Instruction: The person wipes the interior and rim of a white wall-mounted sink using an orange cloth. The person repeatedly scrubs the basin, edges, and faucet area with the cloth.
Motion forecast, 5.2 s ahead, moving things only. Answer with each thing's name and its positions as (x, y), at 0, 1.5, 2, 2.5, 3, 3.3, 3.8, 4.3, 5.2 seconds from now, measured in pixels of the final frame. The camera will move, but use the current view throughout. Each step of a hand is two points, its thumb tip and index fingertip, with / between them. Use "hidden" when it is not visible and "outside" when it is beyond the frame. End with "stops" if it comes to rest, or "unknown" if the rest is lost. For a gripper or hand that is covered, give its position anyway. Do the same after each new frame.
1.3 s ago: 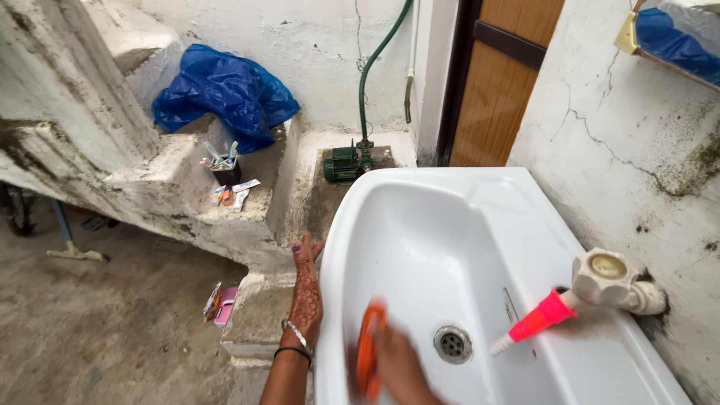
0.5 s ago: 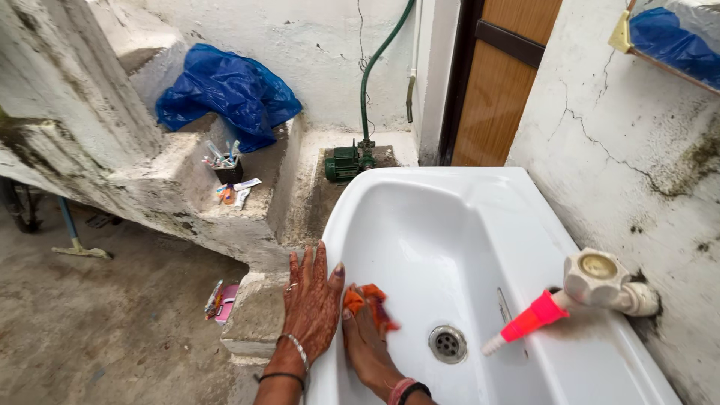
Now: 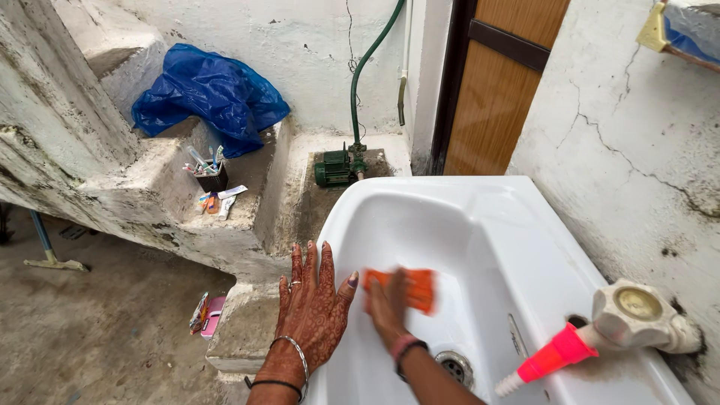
orange cloth: (405, 289) (380, 232) (387, 214) (368, 234) (375, 177) (460, 176) (339, 192) (421, 248) (358, 261)
left hand: (351, 277)/(322, 246) (364, 252)/(339, 221) (366, 253)/(335, 217) (362, 252)/(333, 221) (362, 226)/(336, 196) (360, 223)/(332, 195) (313, 208)/(293, 198) (340, 245)/(314, 224) (336, 252)/(316, 229)
right hand: (374, 275)/(398, 264) (378, 241)/(381, 239) (383, 244)/(395, 212) (389, 250)/(384, 224) (364, 207)/(363, 182) (406, 201)/(440, 174) (346, 214)/(328, 200) (379, 256)/(401, 241) (355, 268)/(359, 251)

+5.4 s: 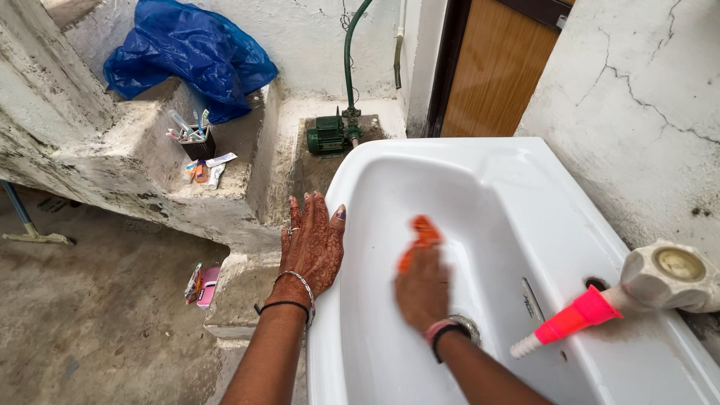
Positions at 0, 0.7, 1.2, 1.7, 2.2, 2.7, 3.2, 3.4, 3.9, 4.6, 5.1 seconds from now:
orange cloth: (421, 241) (396, 302) (341, 348) outside outside outside outside outside outside outside outside
left hand: (342, 215)/(317, 195) (327, 258)/(313, 230) (274, 325)/(297, 294) (229, 383)/(298, 343) (324, 391)/(306, 341) (315, 389)/(305, 333) outside/(337, 360) outside/(373, 400) outside outside outside
right hand: (398, 271)/(413, 243) (379, 344)/(390, 303) outside/(338, 332) outside/(336, 401) outside outside outside outside outside outside outside

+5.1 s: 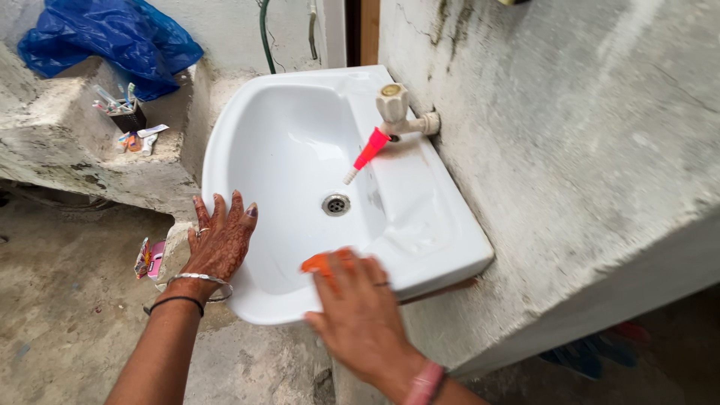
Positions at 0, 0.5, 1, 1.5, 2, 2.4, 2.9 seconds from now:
orange cloth: (326, 266) (221, 240) (273, 221) (302, 260) hidden hidden hidden
left hand: (259, 211)/(239, 193) (164, 212)/(190, 176) (231, 170)/(215, 146) (290, 171)/(294, 140) (302, 129)/(304, 85) (291, 115)/(302, 71) (269, 129)/(287, 78)
right hand: (308, 314)/(325, 272) (200, 268)/(181, 223) (273, 218)/(270, 215) (281, 244)/(292, 241) (283, 133)/(314, 109) (283, 119)/(317, 105) (263, 123)/(276, 101)

